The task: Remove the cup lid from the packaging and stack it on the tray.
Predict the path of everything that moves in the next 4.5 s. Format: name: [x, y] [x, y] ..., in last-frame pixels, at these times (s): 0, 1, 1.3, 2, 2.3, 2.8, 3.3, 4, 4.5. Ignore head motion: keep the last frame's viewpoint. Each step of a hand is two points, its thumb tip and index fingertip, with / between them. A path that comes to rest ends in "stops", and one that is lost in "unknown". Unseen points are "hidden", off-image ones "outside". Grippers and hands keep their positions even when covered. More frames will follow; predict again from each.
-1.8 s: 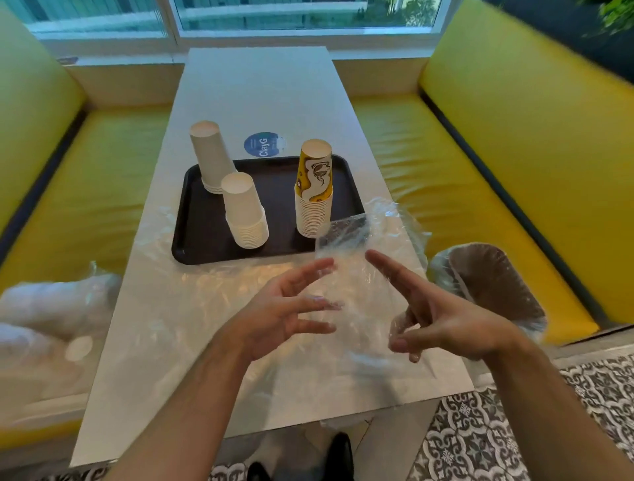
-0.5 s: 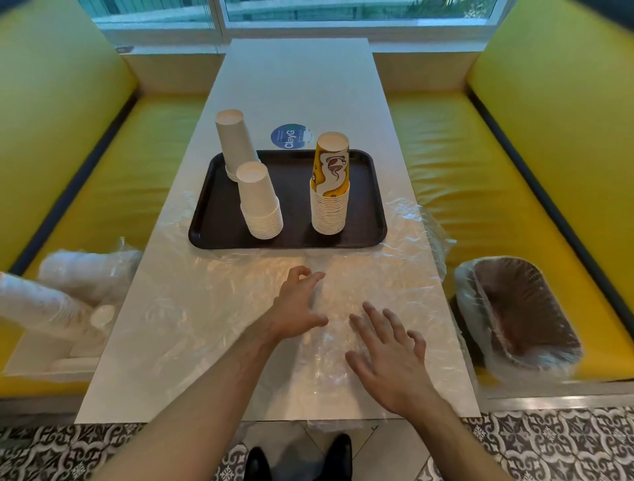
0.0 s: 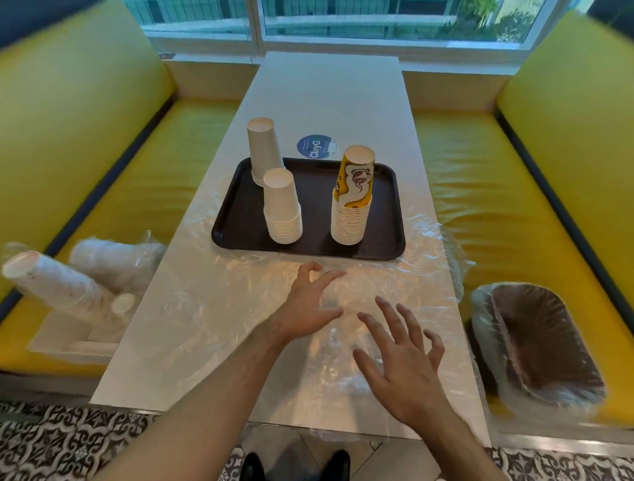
clear plastic cup sleeve: [121, 312] [121, 312] [121, 312] [116, 311] [100, 303] [54, 267] [127, 239] [245, 242] [255, 249]
stack of white paper cups: [123, 308] [123, 308] [123, 308] [116, 311] [101, 303] [54, 268] [134, 240] [233, 241] [253, 254]
left hand: [346, 306]/[345, 268] [122, 295]/[132, 285] [91, 326]/[99, 320] [101, 344]/[112, 349] [83, 312]/[95, 315] [5, 255]/[81, 264] [149, 269]/[141, 222] [256, 276]/[239, 218] [266, 292]/[254, 224]
right hand: [359, 348]/[359, 311] [150, 280]/[151, 259] [98, 297]/[100, 279] [124, 314]/[123, 302] [101, 306]/[101, 294] [55, 286]/[75, 257] [160, 252]/[124, 226] [312, 259]/[293, 273] [291, 238]/[275, 232]

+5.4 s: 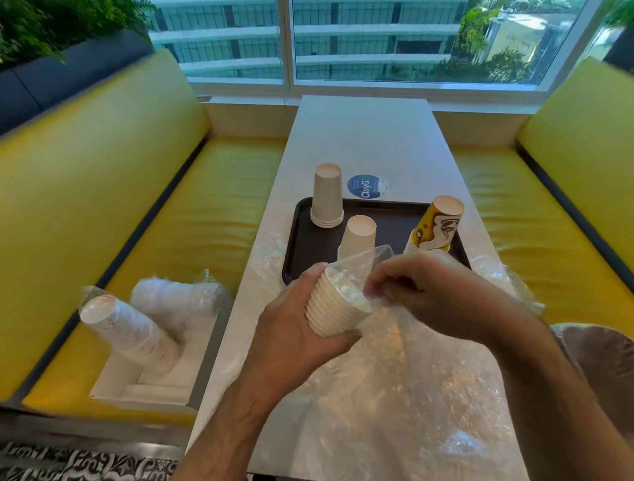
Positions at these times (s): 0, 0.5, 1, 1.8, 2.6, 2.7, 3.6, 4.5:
clear plastic cup sleeve: [347, 290] [314, 286] [302, 285] [280, 264] [270, 259] [267, 261] [292, 270] [285, 259]
stack of white paper cups: [335, 303] [305, 292] [297, 291] [273, 277] [257, 275] [254, 277] [282, 281] [271, 273]
white paper cup: hidden hidden hidden [317, 245] [358, 232] [358, 236] [335, 213] [335, 213]
left hand: [362, 340]/[335, 266] [326, 325]/[303, 253] [319, 321]/[298, 262] [303, 293]/[273, 251] [281, 284]/[262, 259] [276, 284]/[260, 260] [303, 311]/[288, 258] [297, 297]/[273, 242]
right hand: [378, 285]/[362, 296] [327, 288]/[328, 301] [308, 294]/[306, 294] [327, 280]/[331, 224] [344, 254]/[369, 229] [344, 260]/[368, 234] [296, 280]/[291, 274] [322, 245]/[310, 207]

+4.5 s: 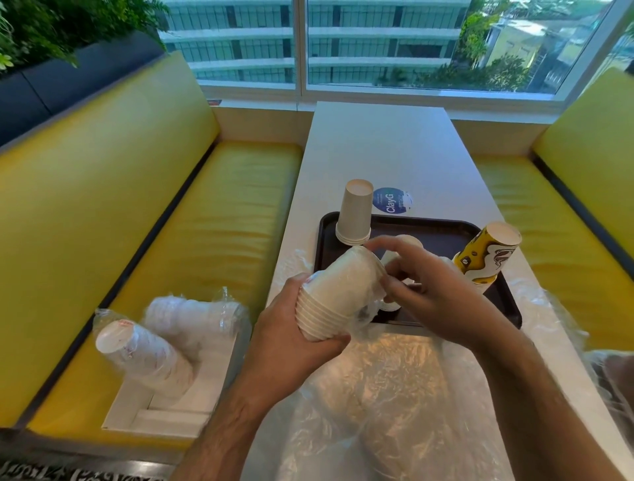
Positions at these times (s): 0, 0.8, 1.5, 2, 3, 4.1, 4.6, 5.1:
clear plastic cup sleeve: [337, 298] [319, 297] [325, 287] [328, 283] [337, 293] [325, 275] [321, 276] [332, 279]
stack of white paper cups: [322, 313] [315, 307] [310, 301] [313, 297] [322, 306] [315, 289] [308, 290] [319, 293]
white paper cup: [349, 278] [371, 272] [406, 246] [403, 254] [403, 254] [403, 254] hidden hidden
white paper cup: hidden hidden hidden hidden [360, 266] [409, 230] [405, 233] [400, 249]
left hand: [351, 341]/[324, 278] [348, 331]/[315, 275] [344, 309]/[309, 276] [345, 317]/[303, 263] [351, 329]/[314, 272] [350, 296]/[311, 260] [334, 303]/[307, 266] [356, 306]/[320, 267]
right hand: [378, 282]/[365, 240] [366, 311]/[370, 247] [386, 273]/[411, 239] [394, 259]/[432, 233] [390, 278]/[383, 234] [389, 263]/[418, 215] [400, 255]/[416, 225] [394, 274]/[413, 242]

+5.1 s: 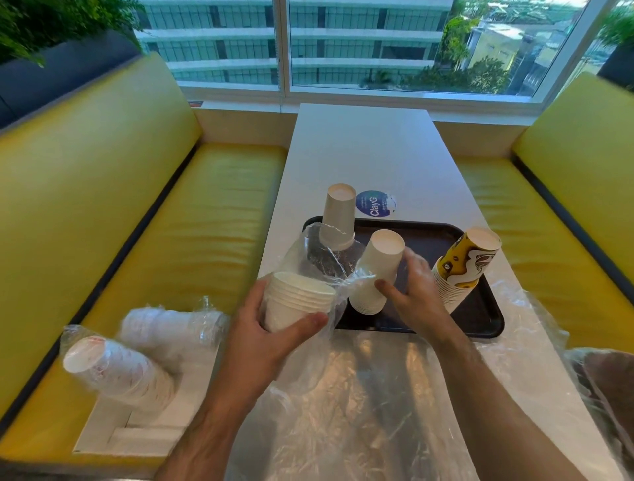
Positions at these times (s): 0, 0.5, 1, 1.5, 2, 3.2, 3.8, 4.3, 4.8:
clear plastic cup sleeve: [309, 293] [334, 303] [334, 317] [325, 308] [322, 311] [305, 298] [309, 296] [324, 307] [327, 319]
stack of white paper cups: [296, 307] [316, 317] [320, 328] [306, 327] [307, 330] [291, 313] [294, 314] [306, 321] [314, 333]
white paper cup: hidden hidden hidden [338, 295] [343, 298] [391, 231] [383, 254] stops
left hand: [333, 321]/[298, 279] [350, 347]/[314, 297] [358, 359]/[321, 301] [343, 344]/[303, 292] [345, 350]/[306, 292] [322, 321]/[296, 293] [325, 321]/[287, 286] [339, 344]/[306, 298] [344, 358]/[314, 293]
right hand: [376, 281]/[395, 247] [368, 289]/[353, 285] [343, 325]/[334, 324] [367, 292]/[356, 279] [363, 316]/[360, 260] [376, 255]/[406, 219] [368, 280]/[396, 247] [359, 296]/[346, 292] [330, 330]/[323, 328]

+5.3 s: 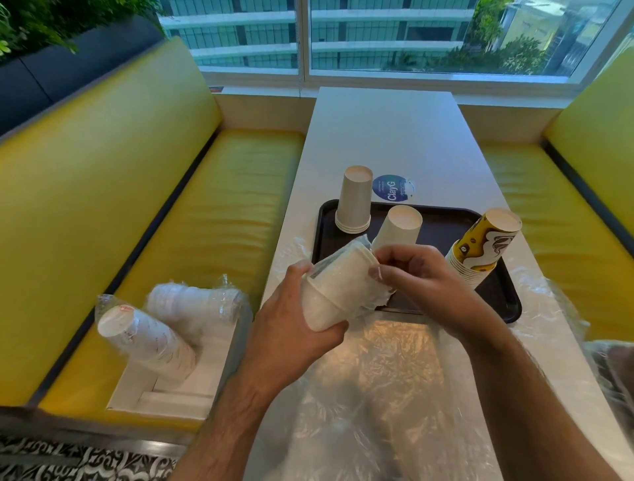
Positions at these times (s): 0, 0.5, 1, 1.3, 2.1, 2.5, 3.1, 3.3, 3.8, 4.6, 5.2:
clear plastic cup sleeve: [339, 290] [330, 289] [315, 265] [316, 270] [322, 270] [339, 285] [328, 285] [327, 285] [320, 276] [324, 279] [397, 297]
white paper cup: [349, 275] [357, 269] [392, 204] [409, 185] [397, 218] [397, 218] [397, 218] [397, 218] [397, 218] hidden hidden
white paper cup: hidden hidden [300, 279] [303, 287] [310, 286] [329, 290] [337, 283] [342, 280] [413, 190] [402, 225] [402, 225]
left hand: [351, 326]/[319, 268] [351, 320]/[326, 271] [332, 294]/[294, 247] [335, 302]/[295, 256] [336, 298]/[310, 254] [347, 324]/[325, 263] [338, 317]/[320, 273] [340, 309]/[318, 265] [309, 270]/[313, 270] [292, 254]/[332, 269] [386, 298]/[398, 310]
right hand: [370, 270]/[359, 267] [363, 307]/[359, 246] [371, 252]/[398, 198] [392, 227]/[425, 183] [393, 243]/[427, 212] [349, 267]/[343, 265] [353, 304]/[339, 250] [350, 304]/[343, 246] [395, 217]/[430, 173] [400, 230]/[429, 198] [446, 242]/[458, 210]

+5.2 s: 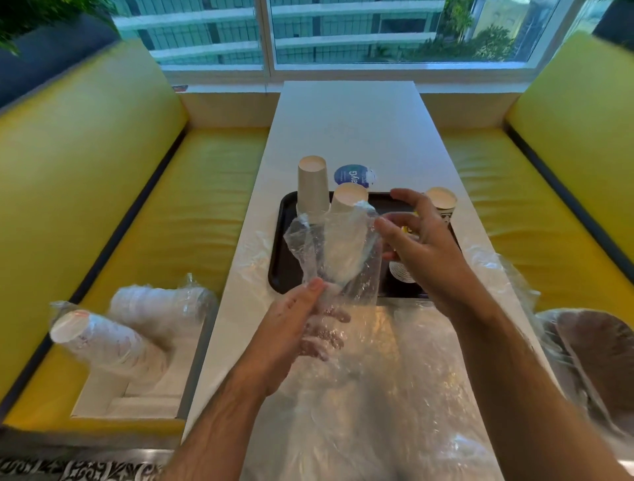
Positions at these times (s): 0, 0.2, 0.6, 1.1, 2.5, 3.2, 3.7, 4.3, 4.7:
clear plastic cup sleeve: [335, 278] [343, 283] [367, 315] [375, 340] [350, 344] [449, 371] [471, 367] [454, 388] [443, 391]
left hand: [321, 279]/[339, 291] [324, 273]/[347, 291] [342, 294]/[326, 278] [360, 359]/[363, 290] [344, 364]/[336, 287] [442, 392]/[437, 305] [456, 377]/[451, 305] [435, 391]/[423, 319] [424, 390]/[405, 319]
right hand: [375, 221]/[389, 190] [380, 314]/[388, 246] [415, 350]/[420, 279] [420, 332]/[391, 290] [390, 401]/[393, 295] [494, 384]/[478, 325] [518, 419]/[498, 330] [463, 379]/[468, 325] [445, 383]/[447, 337]

